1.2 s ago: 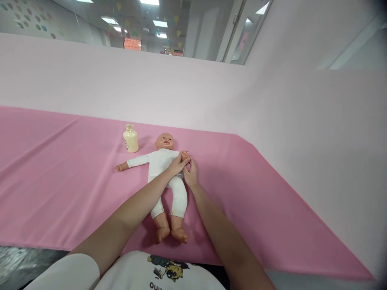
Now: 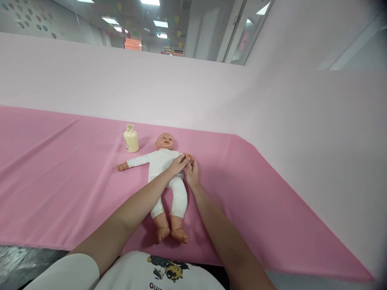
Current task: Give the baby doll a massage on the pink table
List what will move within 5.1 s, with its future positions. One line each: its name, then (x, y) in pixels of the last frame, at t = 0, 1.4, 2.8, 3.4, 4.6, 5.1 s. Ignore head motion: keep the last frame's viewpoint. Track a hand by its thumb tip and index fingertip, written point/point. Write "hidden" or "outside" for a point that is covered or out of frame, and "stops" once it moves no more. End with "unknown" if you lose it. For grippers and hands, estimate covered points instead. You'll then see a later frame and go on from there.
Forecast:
left hand: (191, 158)/(192, 159) (188, 160)/(192, 160) (191, 159)/(193, 160) (189, 159)/(192, 161) (190, 157)/(191, 163) (186, 155)/(185, 164)
right hand: (188, 161)/(187, 157) (190, 161)/(186, 156) (191, 161)/(189, 155) (189, 161)/(189, 155) (182, 164)/(186, 157) (180, 168)/(186, 156)

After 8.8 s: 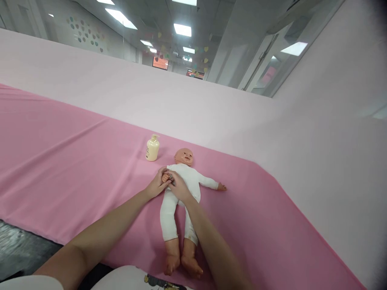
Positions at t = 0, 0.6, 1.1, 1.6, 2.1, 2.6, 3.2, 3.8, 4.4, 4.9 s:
left hand: (169, 181)/(167, 169) (168, 181)/(167, 170) (170, 183)/(169, 172) (168, 178)/(169, 175) (166, 178)/(171, 172) (172, 185)/(170, 168) (169, 180)/(168, 172) (168, 180)/(169, 177) (170, 183)/(171, 182) (173, 185)/(173, 177)

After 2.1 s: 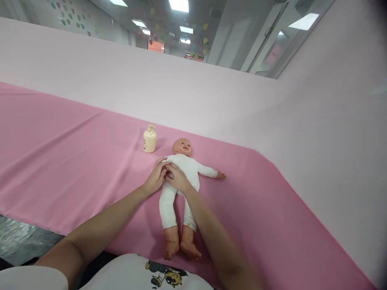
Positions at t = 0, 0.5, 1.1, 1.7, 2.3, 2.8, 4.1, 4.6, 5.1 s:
left hand: (164, 169)/(169, 163) (170, 176)/(168, 159) (167, 171)/(167, 163) (167, 171)/(168, 168) (168, 173)/(170, 173) (171, 176)/(171, 168) (170, 174)/(169, 174) (168, 173)/(169, 176) (165, 172)/(170, 176)

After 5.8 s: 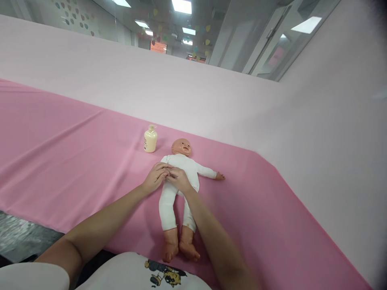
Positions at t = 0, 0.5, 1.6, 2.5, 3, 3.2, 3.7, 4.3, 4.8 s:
left hand: (166, 172)/(170, 176) (170, 174)/(171, 170) (167, 171)/(172, 172) (169, 173)/(171, 165) (168, 172)/(169, 162) (168, 174)/(169, 162) (166, 173)/(169, 164) stops
right hand: (165, 174)/(165, 179) (167, 173)/(161, 173) (165, 178)/(163, 180) (166, 174)/(160, 171) (168, 170)/(163, 167) (169, 168)/(165, 165) (169, 170)/(165, 166) stops

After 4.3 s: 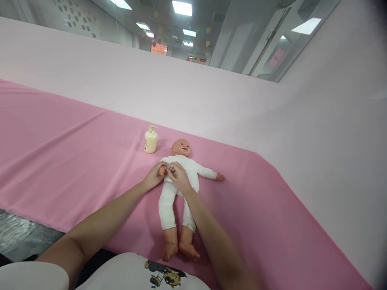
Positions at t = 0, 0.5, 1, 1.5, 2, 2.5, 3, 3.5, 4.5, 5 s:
left hand: (167, 173)/(169, 167) (166, 174)/(168, 166) (167, 172)/(167, 166) (165, 169)/(166, 165) (167, 171)/(168, 166) (153, 158)/(154, 156) (141, 156)/(144, 156) (144, 159)/(147, 156) (182, 190)/(190, 193) (178, 186)/(187, 198)
right hand: (169, 171)/(166, 169) (168, 172)/(163, 168) (168, 170)/(164, 167) (169, 171)/(164, 166) (166, 173)/(165, 173) (165, 173)/(164, 175) (165, 184)/(162, 184) (182, 225)/(159, 221) (177, 217)/(179, 199) (174, 234)/(176, 213)

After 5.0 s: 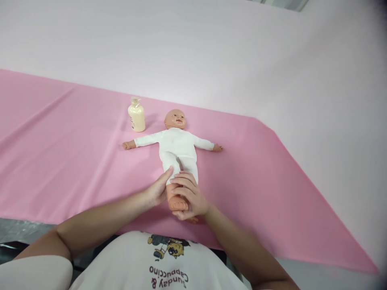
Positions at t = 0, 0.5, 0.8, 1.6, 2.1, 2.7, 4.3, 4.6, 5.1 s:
left hand: (172, 165)/(184, 175) (177, 184)/(191, 183) (182, 192)/(191, 189) (178, 179)/(188, 181) (176, 175)/(186, 178) (175, 171)/(186, 182) unknown
right hand: (172, 213)/(171, 194) (183, 207)/(181, 192) (186, 206)/(180, 196) (178, 208)/(173, 195) (177, 204)/(173, 191) (167, 203)/(173, 195) (193, 165)/(194, 159) (192, 164)/(194, 159) (185, 166)/(193, 160)

